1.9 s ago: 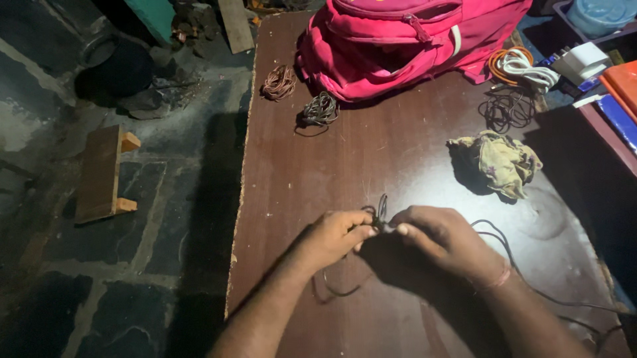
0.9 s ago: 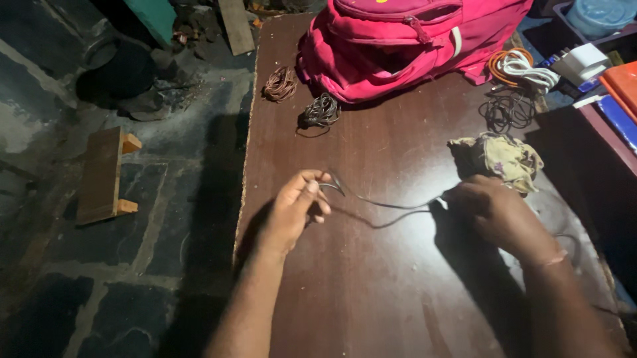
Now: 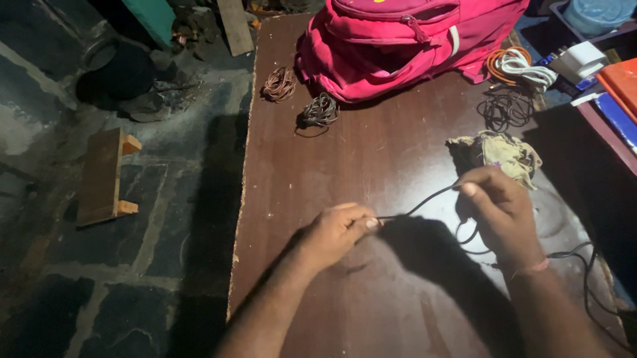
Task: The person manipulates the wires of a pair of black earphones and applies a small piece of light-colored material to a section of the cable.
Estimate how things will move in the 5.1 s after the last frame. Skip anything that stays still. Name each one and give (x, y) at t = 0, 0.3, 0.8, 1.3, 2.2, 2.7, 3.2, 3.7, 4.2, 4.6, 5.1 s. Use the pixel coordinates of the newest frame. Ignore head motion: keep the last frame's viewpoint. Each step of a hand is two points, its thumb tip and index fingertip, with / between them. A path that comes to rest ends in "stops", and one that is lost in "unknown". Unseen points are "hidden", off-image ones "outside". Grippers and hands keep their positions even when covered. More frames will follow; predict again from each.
black earphone cable: (428, 200) (434, 194) (384, 240) (389, 237) (464, 271) (447, 248) (380, 231) (389, 214) (372, 223) (382, 218) (387, 218)
left hand: (376, 221)/(379, 224) (376, 280)/(377, 291) (319, 193)/(347, 157) (373, 233)/(378, 200) (336, 251)/(324, 257) (367, 233)/(361, 246) (358, 222)/(348, 235) (367, 228)/(369, 238) (356, 211)/(355, 221) (368, 220)/(366, 213) (366, 224)/(368, 227)
right hand: (467, 188)/(461, 190) (471, 175)/(473, 175) (404, 259)/(413, 261) (408, 254)/(413, 267) (541, 308)/(532, 301) (514, 337)/(497, 303) (400, 233)/(399, 227) (411, 213)/(418, 209) (402, 239)/(400, 236) (399, 222)/(404, 222) (404, 215)/(415, 215)

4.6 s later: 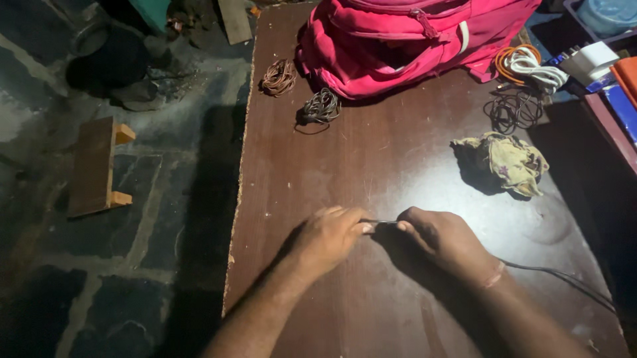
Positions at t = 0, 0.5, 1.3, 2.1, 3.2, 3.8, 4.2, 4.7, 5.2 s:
black earphone cable: (383, 222) (388, 222) (393, 224) (390, 225) (386, 231) (387, 231) (385, 232) (388, 235) (384, 218)
left hand: (369, 224)/(367, 217) (366, 227)/(368, 230) (355, 231)/(367, 230) (380, 229)/(381, 208) (374, 228)/(368, 229) (371, 238)/(376, 232) (369, 235)/(377, 229) (379, 237)/(376, 233) (351, 217)/(347, 212)
right hand: (401, 227)/(405, 226) (406, 219)/(416, 219) (407, 227)/(420, 222) (404, 235)/(408, 230) (396, 237)/(407, 237) (403, 235)/(406, 228) (404, 239)/(411, 234) (398, 235)/(406, 228) (419, 229)/(422, 227)

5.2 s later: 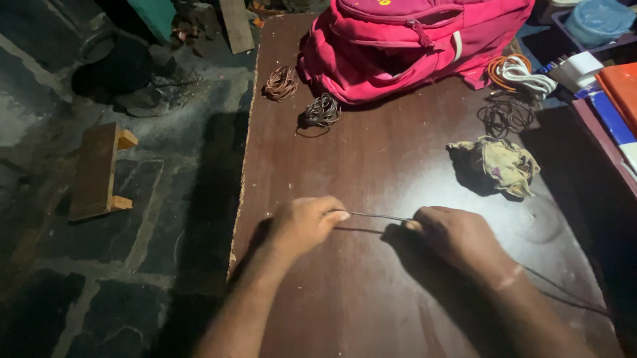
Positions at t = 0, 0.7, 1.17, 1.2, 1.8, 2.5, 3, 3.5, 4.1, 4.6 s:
black earphone cable: (380, 217) (409, 186) (384, 215) (385, 216) (403, 186) (412, 179) (377, 211) (365, 205) (380, 229) (383, 230)
left hand: (349, 216)/(344, 211) (222, 153)/(210, 122) (367, 215)/(364, 209) (365, 212)/(360, 208) (306, 171)/(300, 174) (323, 177)/(316, 176) (357, 211)/(349, 208) (335, 199)/(324, 197) (374, 223)/(360, 223) (381, 238)/(371, 233)
right hand: (415, 227)/(418, 225) (487, 259)/(497, 256) (406, 224)/(405, 219) (407, 226)/(406, 220) (487, 279)/(483, 270) (450, 268)/(445, 234) (396, 211)/(402, 211) (398, 216)/(405, 216) (390, 238)/(389, 233) (387, 236)/(387, 230)

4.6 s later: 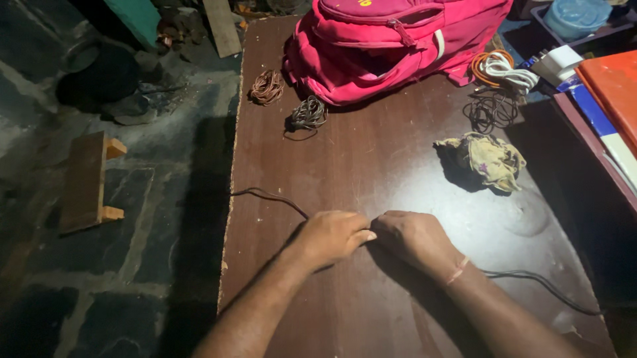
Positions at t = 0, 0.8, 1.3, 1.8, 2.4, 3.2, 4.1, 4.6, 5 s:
black earphone cable: (373, 228) (367, 208) (369, 200) (407, 209) (354, 216) (365, 220) (371, 220) (369, 208) (369, 210)
left hand: (372, 236)/(362, 231) (341, 201)/(340, 193) (289, 176)/(288, 174) (301, 178)/(298, 176) (333, 203)/(332, 201) (349, 216)/(346, 210) (364, 226)/(359, 221) (357, 203)/(357, 200) (357, 209)/(351, 204)
right hand: (377, 234)/(377, 228) (385, 230)/(390, 230) (463, 242)/(457, 232) unknown

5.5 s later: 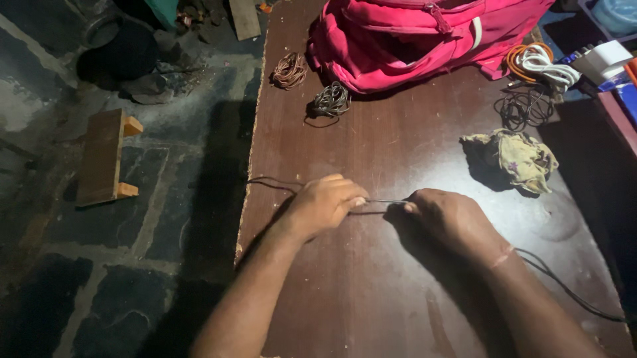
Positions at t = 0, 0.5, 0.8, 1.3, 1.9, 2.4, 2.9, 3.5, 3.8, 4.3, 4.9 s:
black earphone cable: (386, 201) (391, 199) (367, 168) (383, 185) (383, 199) (393, 206) (386, 215) (383, 184) (392, 214) (391, 200) (377, 197)
left hand: (358, 197)/(362, 194) (371, 191)/(375, 187) (299, 146)/(302, 140) (352, 177)/(352, 174) (362, 192)/(357, 189) (385, 215)/(378, 208) (373, 215)/(371, 204) (345, 173)/(343, 166) (383, 211)/(382, 205) (377, 210)/(372, 195) (353, 195)/(353, 190)
right hand: (408, 214)/(410, 208) (411, 209)/(411, 205) (435, 202)/(435, 198) (414, 213)/(413, 208) (408, 212)/(415, 215) (401, 215)/(404, 207) (395, 228)/(399, 228) (417, 219)/(411, 207) (400, 221)/(398, 217) (417, 208)/(416, 203) (415, 228)/(397, 212)

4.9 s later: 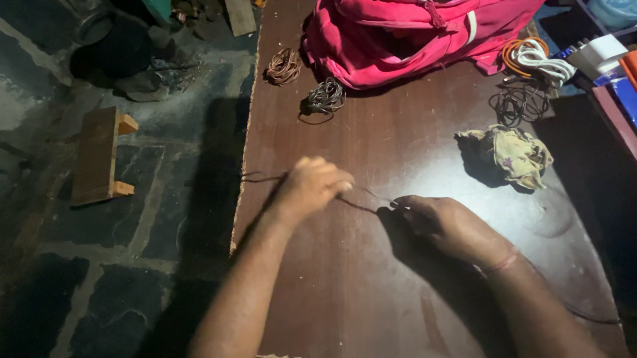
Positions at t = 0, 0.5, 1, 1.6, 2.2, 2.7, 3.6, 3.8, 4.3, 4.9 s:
black earphone cable: (374, 195) (389, 203) (384, 210) (386, 205) (375, 181) (379, 207) (381, 202) (379, 201) (378, 202) (383, 201)
left hand: (350, 193)/(350, 188) (380, 215)/(383, 190) (379, 216)/(372, 210) (380, 211)/(378, 195) (349, 175)/(348, 171) (371, 200)/(367, 194) (369, 198)/(361, 199) (369, 197)/(363, 197) (368, 199)/(362, 198) (375, 208)/(364, 206)
right hand: (413, 226)/(394, 209) (406, 217)/(397, 209) (400, 219)/(397, 213) (404, 211)/(402, 206) (395, 216)/(401, 216) (397, 225)/(391, 214) (390, 215)/(393, 205) (394, 212)/(390, 198) (388, 215)/(388, 203) (386, 212)/(395, 208)

